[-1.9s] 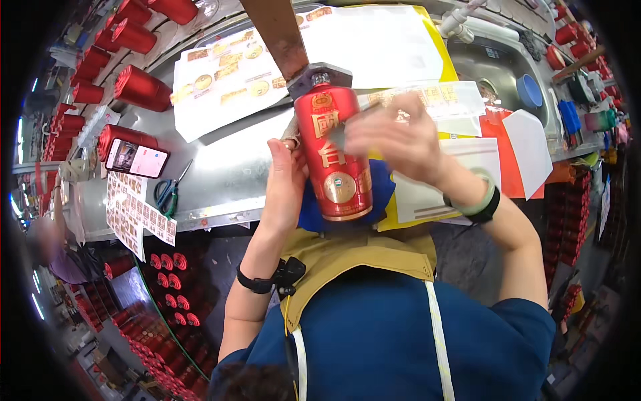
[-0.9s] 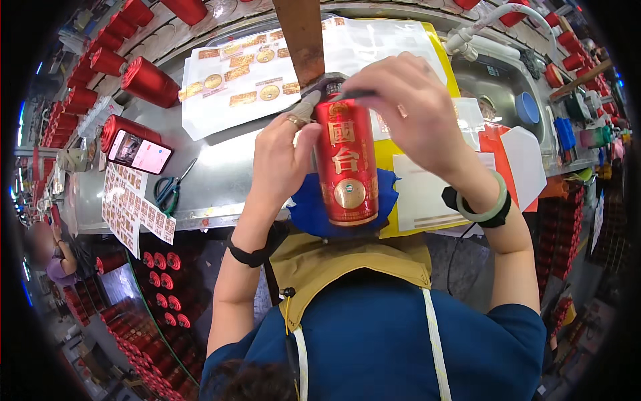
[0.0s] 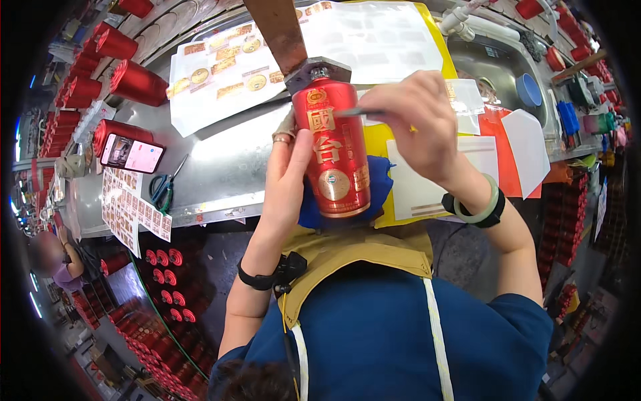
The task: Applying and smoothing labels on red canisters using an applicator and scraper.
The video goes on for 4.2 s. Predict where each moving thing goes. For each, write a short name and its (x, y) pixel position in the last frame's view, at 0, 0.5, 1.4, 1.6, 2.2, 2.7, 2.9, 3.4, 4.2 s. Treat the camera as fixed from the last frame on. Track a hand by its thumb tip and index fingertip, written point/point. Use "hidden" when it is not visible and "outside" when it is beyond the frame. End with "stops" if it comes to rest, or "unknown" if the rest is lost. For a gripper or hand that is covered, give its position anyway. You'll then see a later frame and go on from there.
dark flat scraper: (359, 111) (388, 108) (358, 137) (363, 137) (357, 135) (355, 122) (358, 117) (353, 109) (340, 92)
left hand: (297, 125)/(314, 112) (362, 150)/(315, 108) (297, 139)/(292, 115) (300, 143)/(292, 116) (303, 140)/(288, 108) (302, 138)/(284, 109) (302, 137)/(287, 109) (315, 157)/(282, 120) (358, 204)/(296, 140)
right hand: (380, 110)/(371, 104) (394, 117)/(391, 96) (329, 151)/(346, 132) (331, 152)/(346, 133) (323, 146)/(340, 131) (324, 121)/(343, 127) (331, 113)/(343, 122) (342, 121)/(332, 101) (369, 95)/(353, 90)

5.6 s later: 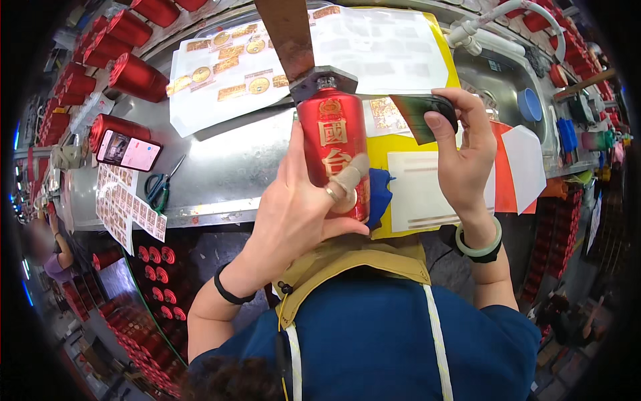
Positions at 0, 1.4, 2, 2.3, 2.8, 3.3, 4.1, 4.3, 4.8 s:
dark flat scraper: (425, 115) (324, 205) (333, 227) (350, 211) (358, 190) (334, 248) (359, 206) (365, 195) (422, 161)
left hand: (358, 225)/(359, 158) (342, 214)/(301, 161) (344, 207)/(293, 157) (337, 211)/(299, 163) (341, 204)/(301, 152) (346, 208)/(307, 160) (350, 208)/(298, 158) (348, 212)/(302, 163) (346, 221)/(298, 162)
right hand: (426, 115)/(434, 95) (348, 194)/(324, 198) (360, 226)/(345, 229) (364, 228)/(348, 232) (384, 203)/(368, 201) (366, 236)/(350, 237) (364, 236)/(347, 243) (381, 207)/(372, 205) (428, 160)/(424, 140)

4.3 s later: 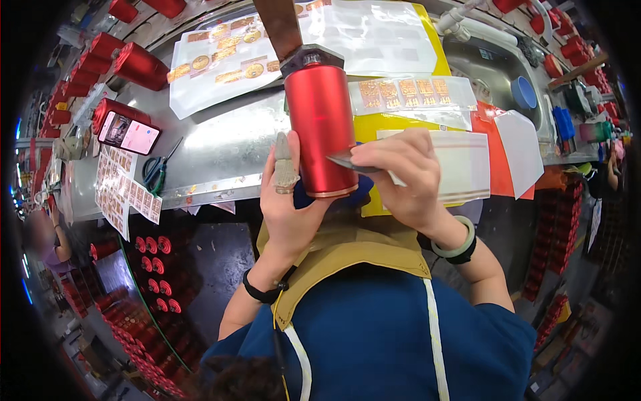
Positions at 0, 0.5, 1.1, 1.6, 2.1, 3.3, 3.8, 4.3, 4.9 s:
dark flat scraper: (351, 162) (407, 127) (425, 121) (463, 81) hidden (369, 77) (368, 91) stops
gold square-seal decal label: (442, 91) (442, 91) (442, 93) (442, 95) (459, 74) (318, 112) stops
left hand: (338, 187)/(290, 135) (335, 195)/(286, 133) (328, 187)/(289, 132) (323, 188)/(288, 135) (319, 188)/(289, 136) (328, 133)/(301, 97) (331, 130)/(307, 99) stops
right hand: (369, 177)/(357, 170) (412, 127)/(407, 107) (409, 116)/(417, 115) (450, 86)/(452, 81) (453, 72)/(461, 72) (332, 89)/(345, 66) (323, 95)/(347, 90) (321, 92)/(345, 90) (315, 97)/(345, 86)

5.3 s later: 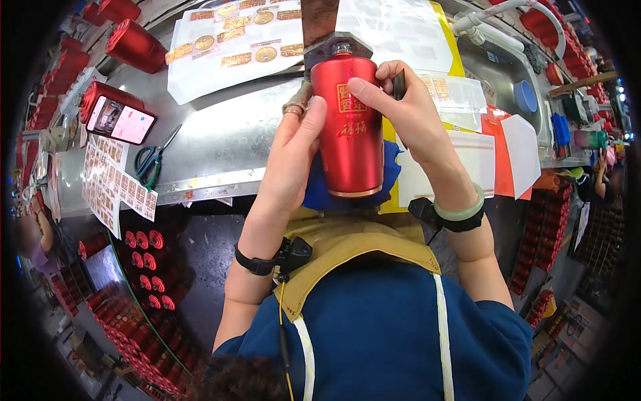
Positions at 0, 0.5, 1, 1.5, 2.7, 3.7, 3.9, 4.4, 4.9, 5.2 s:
dark flat scraper: (399, 85) (401, 113) (376, 174) (377, 174) (398, 104) (396, 93) (394, 90) (318, 73) (360, 118) (369, 31)
left hand: (321, 100)/(325, 85) (344, 116)/(321, 83) unknown
right hand: (351, 84)/(370, 81) (403, 90)/(386, 82) (374, 158)/(371, 140) (373, 161)/(370, 139) (362, 107)/(374, 98) (357, 94)/(373, 93) (359, 90)/(373, 85) (361, 84)/(330, 65) (382, 141)/(361, 138) (382, 46)/(364, 30)

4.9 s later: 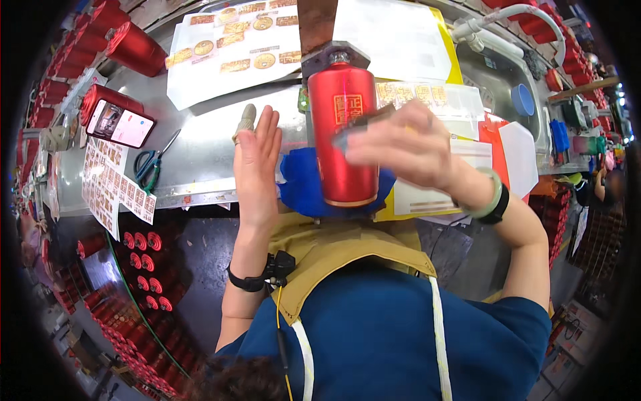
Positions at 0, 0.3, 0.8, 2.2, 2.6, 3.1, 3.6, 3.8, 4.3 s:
dark flat scraper: (356, 128) (365, 42) (345, 105) (449, 133) (349, 141) (348, 75) (337, 199) (383, 48) (436, 94)
left hand: (231, 132)/(254, 109) (243, 124)/(269, 102) (222, 132)/(257, 110) (332, 83)/(352, 99) (302, 80)/(327, 94) (306, 73)/(341, 80) (303, 74)/(341, 83) (304, 72)/(341, 84) (327, 83)/(329, 76)
right hand: (377, 151)/(356, 149) (378, 57)/(360, 41) (362, 125)/(350, 122) (441, 140)/(446, 128) (365, 147)/(358, 137) (370, 91)/(352, 83) (366, 176)/(351, 192) (385, 55)/(383, 45) (432, 98)/(440, 84)

